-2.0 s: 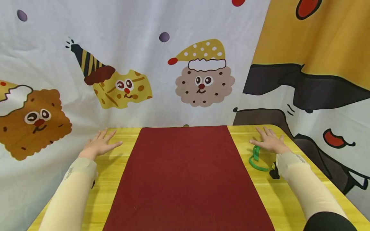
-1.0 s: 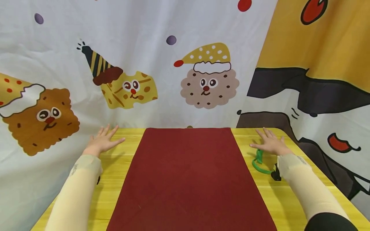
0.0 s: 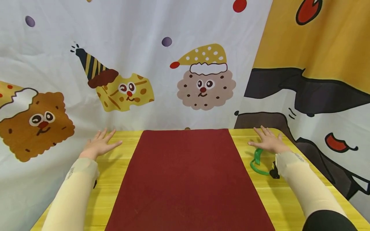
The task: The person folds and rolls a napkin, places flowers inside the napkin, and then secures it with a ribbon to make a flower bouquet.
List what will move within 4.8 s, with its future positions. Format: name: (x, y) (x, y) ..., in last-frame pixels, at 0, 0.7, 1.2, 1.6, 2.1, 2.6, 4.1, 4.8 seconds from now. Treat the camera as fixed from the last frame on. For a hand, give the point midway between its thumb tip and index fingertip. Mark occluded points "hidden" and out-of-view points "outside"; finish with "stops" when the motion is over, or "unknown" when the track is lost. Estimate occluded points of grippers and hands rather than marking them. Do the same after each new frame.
right hand: (254, 136) (251, 134) (239, 142) (224, 163) (214, 193) (219, 214) outside (255, 222)

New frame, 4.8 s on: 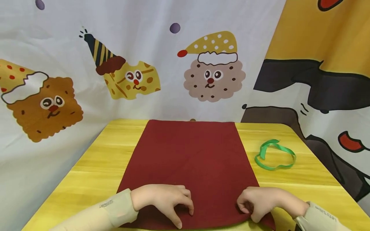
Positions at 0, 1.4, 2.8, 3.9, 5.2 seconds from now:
dark red cloth napkin: (193, 170) (188, 172) (189, 170) (188, 169) (187, 165)
left hand: (187, 224) (186, 226) (183, 219) (177, 210) (175, 189)
right hand: (255, 216) (256, 207) (258, 177) (244, 158) (232, 134)

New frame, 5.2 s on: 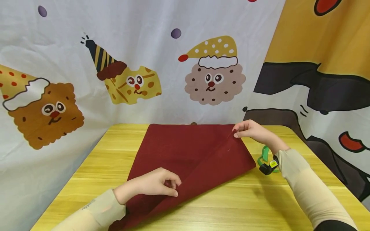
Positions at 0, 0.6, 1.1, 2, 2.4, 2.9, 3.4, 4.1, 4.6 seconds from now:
dark red cloth napkin: (190, 168) (189, 167) (188, 165) (188, 161) (186, 159) (183, 158) (179, 156) (176, 156) (174, 156)
left hand: (180, 193) (180, 187) (179, 183) (173, 175) (170, 170) (166, 167) (161, 165) (156, 161) (153, 161)
right hand: (235, 136) (228, 129) (221, 124) (208, 114) (203, 110) (195, 106) (189, 104) (184, 102) (178, 103)

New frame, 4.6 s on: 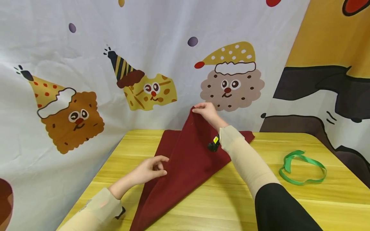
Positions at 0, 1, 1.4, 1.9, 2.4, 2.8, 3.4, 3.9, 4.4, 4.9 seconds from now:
dark red cloth napkin: (190, 163) (187, 162) (186, 162) (184, 162) (183, 163) (182, 163) (180, 163) stops
left hand: (169, 168) (165, 167) (162, 166) (161, 167) (159, 166) (156, 166) (155, 168) (156, 166) (155, 165) (154, 168)
right hand: (194, 109) (189, 110) (187, 109) (185, 111) (182, 114) (180, 116) (178, 120) (176, 123) (175, 120) (174, 124)

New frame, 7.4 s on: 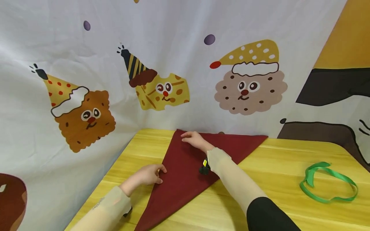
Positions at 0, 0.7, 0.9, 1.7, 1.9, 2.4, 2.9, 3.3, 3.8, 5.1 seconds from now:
left hand: (165, 179) (158, 197) (156, 206) (144, 221) (145, 220) (147, 217) (148, 216) (149, 216) (148, 216) (149, 208)
right hand: (182, 138) (164, 201) (161, 216) (160, 228) (160, 229) (160, 227) (161, 227) (162, 225) (162, 220) (163, 215)

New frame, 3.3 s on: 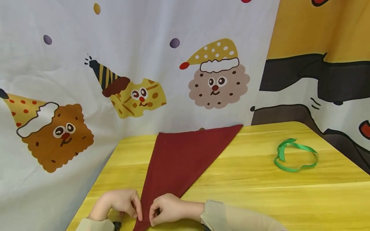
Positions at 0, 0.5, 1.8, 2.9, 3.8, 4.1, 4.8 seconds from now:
left hand: (138, 219) (137, 220) (137, 211) (148, 203) (147, 208) stops
right hand: (152, 225) (152, 220) (152, 215) (156, 198) (161, 205) (162, 207) (166, 206)

